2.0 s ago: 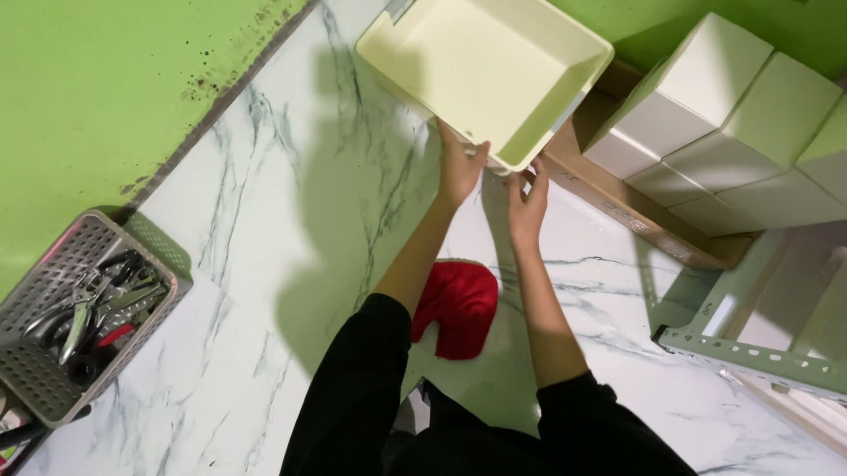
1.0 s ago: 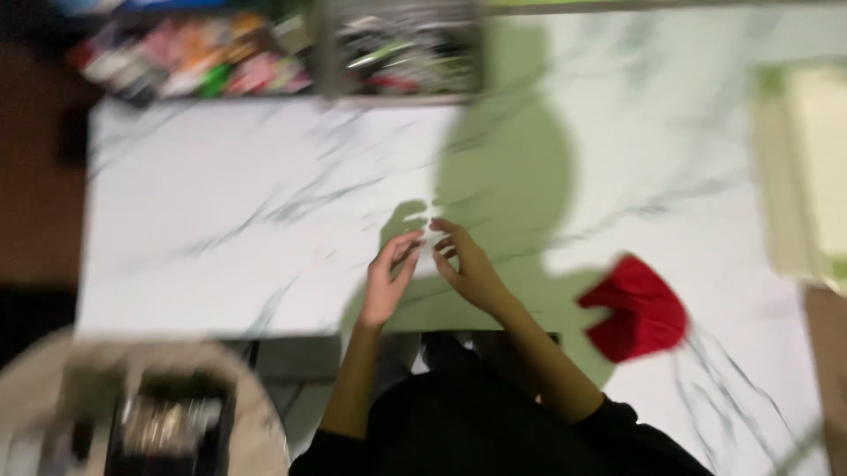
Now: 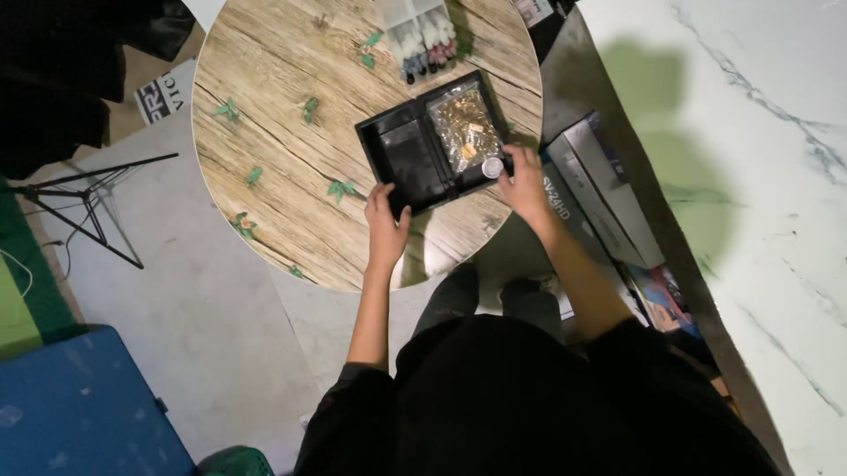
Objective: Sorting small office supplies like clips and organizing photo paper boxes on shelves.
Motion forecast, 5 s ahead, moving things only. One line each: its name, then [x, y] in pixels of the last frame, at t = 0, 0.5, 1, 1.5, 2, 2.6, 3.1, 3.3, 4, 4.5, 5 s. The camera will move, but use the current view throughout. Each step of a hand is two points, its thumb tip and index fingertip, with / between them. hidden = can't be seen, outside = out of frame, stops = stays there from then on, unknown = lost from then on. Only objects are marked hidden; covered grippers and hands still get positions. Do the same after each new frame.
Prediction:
black organizer tray with clips: [434, 145] [440, 142] [448, 158] [467, 188] [518, 173] [749, 308] outside outside outside outside outside
left hand: [409, 207]/[393, 185] [401, 194]/[382, 178] [405, 200]/[390, 198] [413, 211]/[396, 209] [442, 204]/[427, 199] [670, 274]/[652, 252] outside outside outside outside outside
right hand: [499, 174]/[502, 149] [509, 153]/[516, 137] [514, 174]/[523, 160] [535, 211]/[544, 197] [607, 224]/[622, 209] [781, 397]/[808, 396] outside outside outside outside outside

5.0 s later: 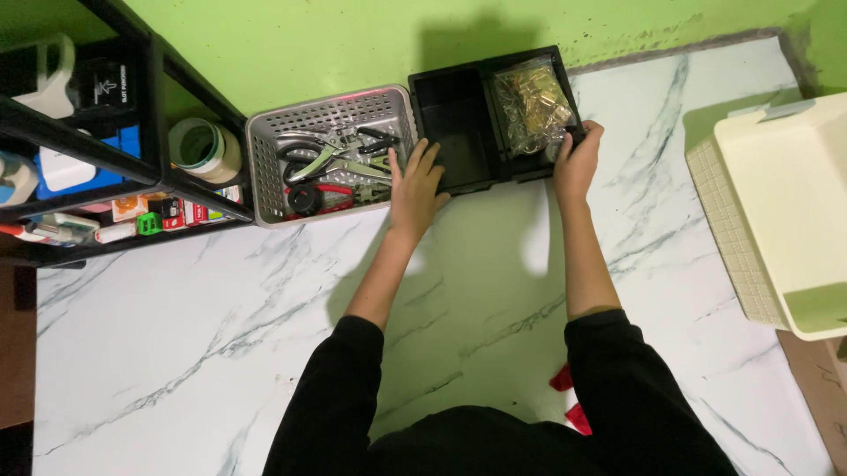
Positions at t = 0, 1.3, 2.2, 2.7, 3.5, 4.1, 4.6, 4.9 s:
black organizer tray with clips: [496, 120] [415, 110] stops
clear holder with markers: outside outside outside outside outside [73, 436] [290, 329] [330, 217]
left hand: [447, 199]/[441, 172] outside outside outside outside [115, 443]/[50, 395] [297, 338]/[271, 263] [327, 235]/[308, 164]
right hand: [568, 134]/[583, 124] outside outside outside outside [162, 377]/[182, 373] [349, 302]/[365, 303] [392, 201]/[404, 199]

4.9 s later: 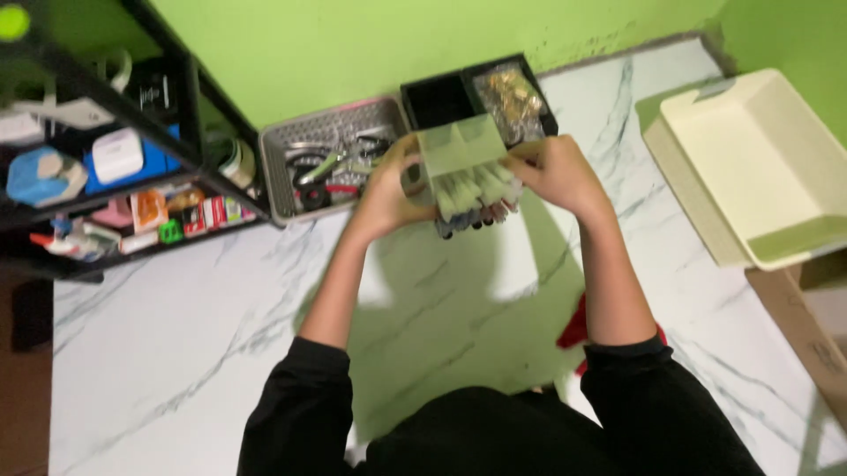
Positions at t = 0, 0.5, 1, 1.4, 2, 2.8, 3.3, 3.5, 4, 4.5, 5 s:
clear holder with markers: [468, 172] [462, 79] [447, 59] [444, 57] [450, 46] [451, 61] [485, 52] stops
red cloth: [577, 331] [577, 331] [577, 331] [577, 331] [577, 331] [577, 331] [646, 311] [624, 303] [621, 376] outside outside
left hand: [439, 212]/[427, 145] [433, 117]/[415, 45] [428, 90]/[405, 28] [422, 92]/[406, 31] [424, 83]/[412, 48] [435, 122]/[420, 95] [453, 231]/[463, 220] [504, 264]/[515, 259] [617, 373]/[632, 343] outside/[787, 473] outside
right hand: [509, 163]/[515, 164] [504, 71]/[497, 73] [480, 42]/[484, 52] [469, 43]/[475, 58] [481, 34]/[477, 40] [478, 112]/[490, 68] [587, 275]/[622, 236] [616, 320]/[646, 290] [663, 377]/[653, 377] outside outside

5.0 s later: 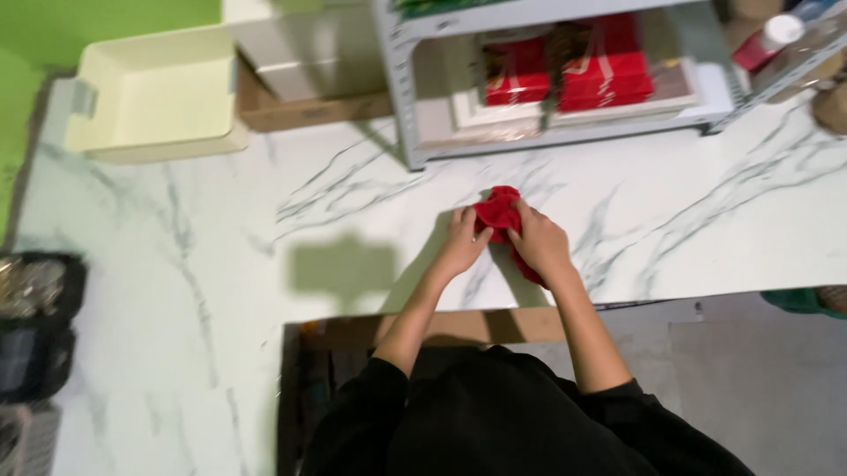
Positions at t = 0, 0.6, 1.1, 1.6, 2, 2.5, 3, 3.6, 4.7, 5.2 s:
red cloth: [503, 222] [541, 248] stops
stack of large red photo paper packs: [602, 63] [609, 42] [595, 53] [594, 60] [591, 85] [546, 186] [446, 234] [435, 239] [459, 238] [459, 238]
small red photo paper packs: [516, 71] [516, 71] [516, 71] [516, 71] [516, 71] [516, 71] [516, 71] [516, 71] [518, 88] [517, 106]
left hand: [489, 223]/[479, 205] [581, 86]/[560, 73] [564, 85]/[555, 86] [554, 100]/[543, 103] [545, 110]/[543, 120] [501, 223]/[495, 213] [421, 274]/[419, 270] [412, 277]/[416, 282] [496, 105]/[476, 97] [487, 117]/[487, 127]
right hand: [509, 229]/[519, 204] [654, 39]/[655, 43] [640, 35]/[632, 75] [639, 60]/[628, 103] [622, 100]/[610, 136] [572, 212]/[568, 215] [473, 246]/[481, 256] [460, 257]/[470, 257] [533, 117]/[548, 106] [550, 115]/[539, 128]

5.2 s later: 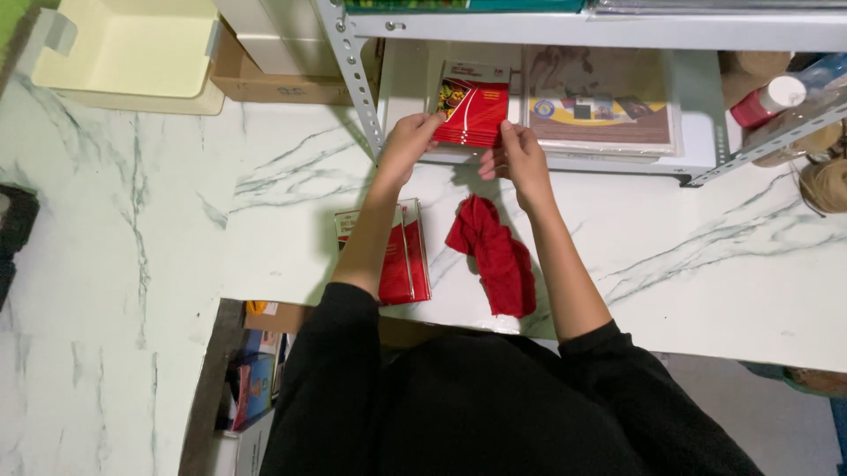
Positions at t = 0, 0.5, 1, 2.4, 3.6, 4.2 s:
cream plastic bin: [127, 50] [127, 50] [127, 50] [127, 50] outside outside
stack of large red photo paper packs: [394, 254] [394, 254] [394, 254] [306, 332] [204, 304] [204, 304]
small red photo paper packs: [471, 106] [407, 242] [356, 293] [291, 344] [218, 294] [218, 294]
left hand: [440, 114]/[443, 124] [380, 268]/[382, 249] [338, 322]/[330, 304] [275, 343]/[298, 320] [83, 234]/[58, 210] [91, 313]/[91, 304]
right hand: [507, 121]/[497, 133] [439, 265]/[442, 258] [393, 307]/[406, 295] [305, 336]/[354, 290] [90, 286]/[84, 248] [101, 314]/[95, 296]

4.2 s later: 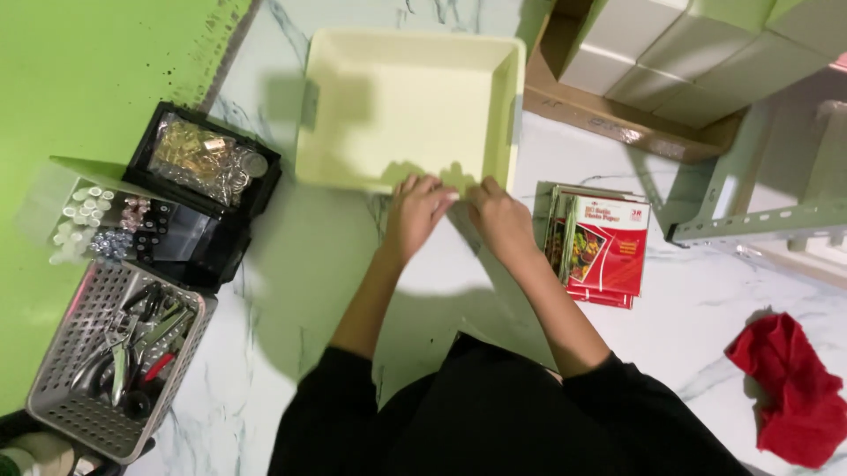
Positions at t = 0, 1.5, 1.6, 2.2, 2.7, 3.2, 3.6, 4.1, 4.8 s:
cream plastic bin: [412, 112] [391, 213] stops
small red photo paper packs: [605, 246] [580, 219] [579, 218] [596, 222] [459, 253] [463, 295] [466, 295] stops
left hand: [451, 202]/[452, 193] [581, 231]/[560, 201] [579, 232]/[557, 202] [587, 235]/[574, 202] [444, 274]/[437, 253] [442, 316]/[446, 294] [443, 318]/[446, 294] [455, 351]/[464, 297] [558, 230]/[551, 209]
right hand: [473, 209]/[474, 189] [603, 234]/[619, 214] [601, 235]/[621, 213] [630, 245]/[654, 218] [494, 276]/[506, 254] [490, 314]/[490, 300] [482, 320]/[484, 304] [508, 318]/[510, 287] [612, 243]/[636, 229]

